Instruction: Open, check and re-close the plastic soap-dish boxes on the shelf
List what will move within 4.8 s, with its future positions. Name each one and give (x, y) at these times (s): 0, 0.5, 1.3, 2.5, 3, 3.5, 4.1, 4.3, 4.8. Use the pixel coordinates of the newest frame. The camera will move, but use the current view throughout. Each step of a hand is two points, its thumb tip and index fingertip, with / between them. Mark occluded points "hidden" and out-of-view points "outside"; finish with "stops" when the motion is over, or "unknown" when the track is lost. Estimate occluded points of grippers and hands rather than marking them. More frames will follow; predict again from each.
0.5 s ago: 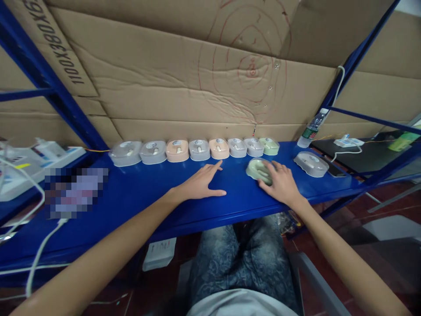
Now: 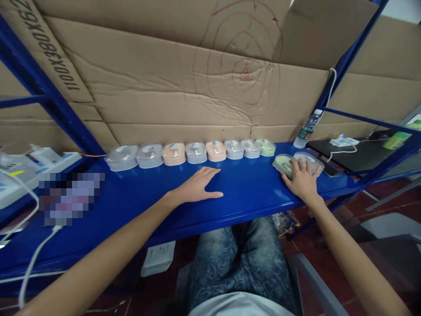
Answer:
green slotted soap dish tray: (266, 148) (266, 148) (266, 148) (259, 148) (218, 181) (220, 181) stops
clear soap dish lid: (265, 144) (265, 144) (265, 144) (257, 144) (215, 175) (235, 162) (247, 166) stops
left hand: (223, 195)/(223, 171) (224, 195)/(224, 172) (224, 195)/(224, 174) (221, 187)/(219, 165) (218, 194)/(220, 169) (219, 195)/(217, 163) (218, 197)/(220, 169) stops
right hand: (284, 171)/(291, 161) (286, 172)/(295, 160) (271, 163)/(285, 149) (260, 153)/(261, 139) (222, 194)/(214, 167) (237, 170)/(236, 154) (248, 175)/(250, 158) (235, 181)/(234, 158) (220, 196)/(216, 171)

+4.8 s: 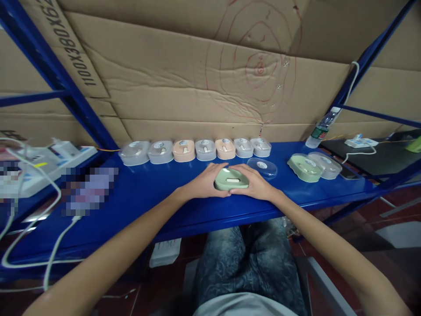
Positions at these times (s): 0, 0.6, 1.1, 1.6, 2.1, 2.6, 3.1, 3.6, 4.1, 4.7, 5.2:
green slotted soap dish tray: (232, 179) (245, 167) (251, 164) (254, 165) (254, 164) (239, 176) (235, 179) (235, 181) (236, 180) stops
clear soap dish lid: (262, 167) (262, 167) (262, 167) (262, 167) (262, 167) (262, 167) (262, 167) (262, 167) (263, 164) (242, 174) (241, 178)
white soap dish base: hidden (228, 179) (223, 177) (222, 177) (222, 177) (228, 188) (231, 191) (235, 191) (236, 191) hidden hidden
left hand: (229, 195)/(232, 166) (228, 192)/(225, 157) (223, 190)/(222, 162) (221, 191)/(222, 163) (215, 190)/(219, 163) (228, 194)/(228, 159) (228, 195)/(228, 162) (228, 195)/(230, 170) (229, 195)/(229, 166) (232, 195)/(230, 162) (232, 195)/(233, 165)
right hand: (230, 195)/(226, 169) (243, 173)/(245, 161) (246, 169)/(252, 160) (249, 172)/(258, 157) (250, 172)/(259, 157) (237, 186)/(238, 163) (235, 192)/(232, 169) (247, 176)/(246, 157) (258, 170)/(258, 158) (239, 191)/(232, 172) (239, 193)/(232, 173)

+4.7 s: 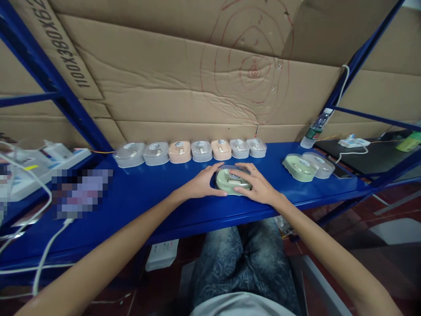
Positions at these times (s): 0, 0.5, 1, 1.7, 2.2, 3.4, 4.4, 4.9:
green slotted soap dish tray: (233, 181) (233, 181) (261, 171) (279, 166) (282, 170) stops
clear soap dish lid: (234, 174) (233, 177) (261, 167) (279, 162) (282, 164) stops
grey slotted soap dish tray: (257, 148) (257, 148) (257, 148) (257, 148) (255, 148) (220, 180) stops
clear soap dish lid: (257, 144) (257, 144) (257, 144) (257, 144) (254, 143) (220, 175) (241, 165) (248, 165)
left hand: (228, 196)/(226, 163) (228, 195)/(229, 166) (229, 197)/(228, 162) (229, 195)/(230, 166) (229, 195)/(229, 167) (218, 193)/(221, 159) (221, 194)/(219, 162) (218, 194)/(219, 167)
right hand: (235, 191)/(228, 173) (234, 193)/(228, 174) (259, 178)/(262, 163) (273, 170)/(280, 160) (252, 155)/(258, 138) (231, 195)/(220, 173) (242, 174)/(242, 158) (246, 172)/(251, 161)

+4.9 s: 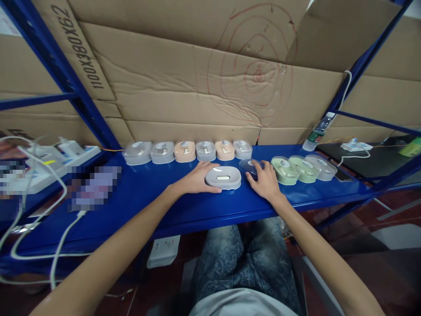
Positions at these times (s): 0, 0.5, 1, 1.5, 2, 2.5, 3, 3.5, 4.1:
grey slotted soap dish tray: (223, 177) (225, 178) (225, 187) (225, 187) (226, 185) (255, 162) (251, 168) (253, 167) (227, 183)
left hand: (221, 192)/(222, 167) (225, 192)/(224, 164) (225, 202)/(218, 170) (224, 202)/(216, 171) (223, 201)/(213, 170) stops
right hand: (248, 172)/(253, 162) (241, 178)/(244, 161) (226, 202)/(229, 171) (226, 201)/(229, 173) (229, 192)/(230, 172) (253, 172)/(265, 156) (250, 178)/(263, 161) (250, 178)/(260, 161) (233, 196)/(232, 173)

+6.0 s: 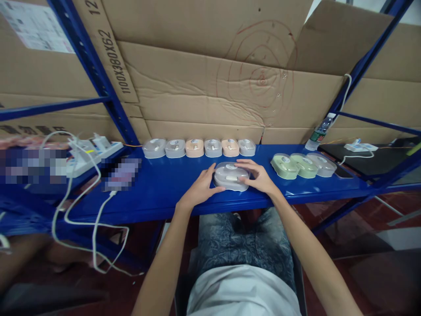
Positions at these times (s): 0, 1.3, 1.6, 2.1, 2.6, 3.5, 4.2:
grey slotted soap dish tray: (231, 179) (232, 181) (232, 180) (244, 169) (279, 142) (277, 149) (277, 149)
clear soap dish lid: (232, 171) (232, 175) (232, 175) (245, 165) (279, 138) (277, 145) (277, 145)
grey slotted soap dish tray: (247, 147) (247, 147) (247, 147) (247, 147) (247, 147) (244, 147) (226, 178)
clear soap dish lid: (247, 143) (247, 143) (247, 143) (247, 143) (247, 143) (244, 143) (226, 173)
right hand: (239, 180)/(235, 166) (238, 192)/(234, 176) (237, 193)/(234, 177) (249, 177)/(250, 163) (276, 144)/(282, 137) (240, 156)/(244, 144) (229, 190)/(224, 175)

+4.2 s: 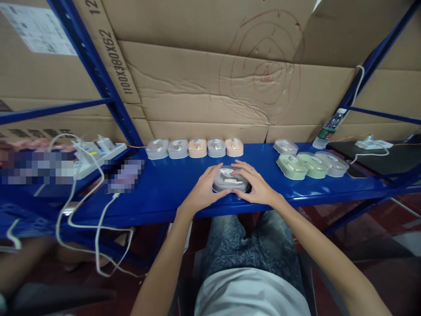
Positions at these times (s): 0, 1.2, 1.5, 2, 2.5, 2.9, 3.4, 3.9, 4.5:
grey slotted soap dish tray: (231, 180) (230, 178) (230, 178) (229, 177) (239, 159) (235, 166) (228, 179) stops
clear soap dish lid: (231, 175) (251, 162) (250, 161) (254, 163) (254, 163) (254, 163) (254, 163) (249, 163) (243, 160)
left hand: (230, 190)/(225, 164) (229, 189)/(219, 163) (230, 189)/(218, 162) (229, 189)/(219, 165) (229, 189)/(217, 162) stops
right hand: (233, 192)/(228, 176) (252, 170)/(254, 158) (251, 167)/(251, 154) (229, 191)/(225, 173) (243, 162)/(240, 159) (239, 170)/(239, 160) (229, 190)/(228, 168) (244, 166)/(242, 153) (245, 164)/(240, 153)

